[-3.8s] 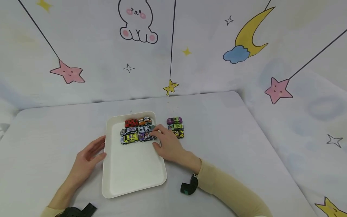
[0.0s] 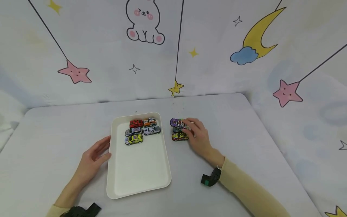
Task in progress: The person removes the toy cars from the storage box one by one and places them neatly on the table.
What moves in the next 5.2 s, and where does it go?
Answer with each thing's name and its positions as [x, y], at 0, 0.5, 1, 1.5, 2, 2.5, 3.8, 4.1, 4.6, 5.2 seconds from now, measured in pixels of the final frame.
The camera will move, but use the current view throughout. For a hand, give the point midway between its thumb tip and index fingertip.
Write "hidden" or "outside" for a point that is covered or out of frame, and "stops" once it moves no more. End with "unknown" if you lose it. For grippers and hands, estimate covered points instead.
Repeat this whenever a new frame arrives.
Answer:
purple and white toy car: [178, 124] [190, 117] [194, 117] [194, 119] stops
right hand: [184, 125] [195, 119] [198, 118] [199, 119] [199, 120] [200, 120] [202, 120] [201, 119] [177, 126] [157, 132]

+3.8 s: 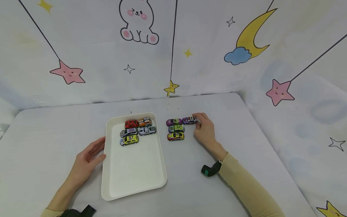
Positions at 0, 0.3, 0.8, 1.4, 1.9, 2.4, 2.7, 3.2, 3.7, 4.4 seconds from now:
right hand: [197, 120] [196, 119] [173, 126] [152, 133] [151, 129] [151, 131] [151, 131] [150, 131] [150, 130] [151, 128]

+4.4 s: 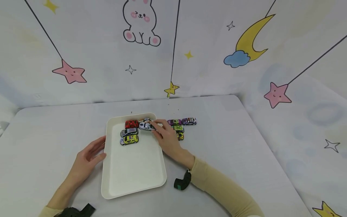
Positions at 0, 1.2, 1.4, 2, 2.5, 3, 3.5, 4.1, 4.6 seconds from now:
silver-blue toy race car: [147, 126] [176, 126] [183, 126] [193, 126] stops
right hand: [151, 128] [182, 125] [189, 125] [198, 126] [197, 127] [197, 127] [197, 127] [198, 126] [185, 127]

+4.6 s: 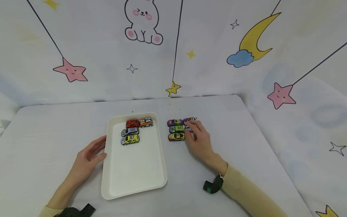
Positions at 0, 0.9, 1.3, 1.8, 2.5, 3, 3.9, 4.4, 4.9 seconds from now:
orange and white toy car: [146, 122] [146, 122] [145, 123] [147, 124] [148, 125] [148, 126] [148, 126] [148, 121] [159, 124]
right hand: [186, 127] [149, 130] [149, 125] [149, 122] [150, 124] [151, 125] [150, 126] [151, 123] [163, 125]

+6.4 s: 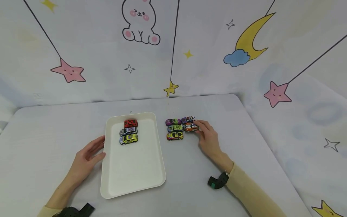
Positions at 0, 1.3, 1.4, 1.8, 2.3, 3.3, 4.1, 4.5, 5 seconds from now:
orange and white toy car: [191, 127] [191, 134] stops
right hand: [196, 126] [195, 134] [195, 134] [195, 133] [192, 131] [149, 141] [134, 140] stops

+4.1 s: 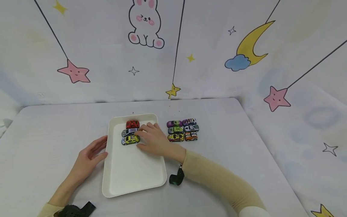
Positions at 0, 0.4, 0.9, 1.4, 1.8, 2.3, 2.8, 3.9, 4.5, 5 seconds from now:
yellow and silver toy car: [131, 140] [131, 140] [133, 140] [135, 140] [135, 139] [136, 131] [159, 124] [197, 118] [203, 119] [203, 120]
right hand: [136, 140] [136, 141] [137, 141] [138, 140] [139, 140] [141, 134] [165, 126] [204, 118] [210, 118] [209, 120]

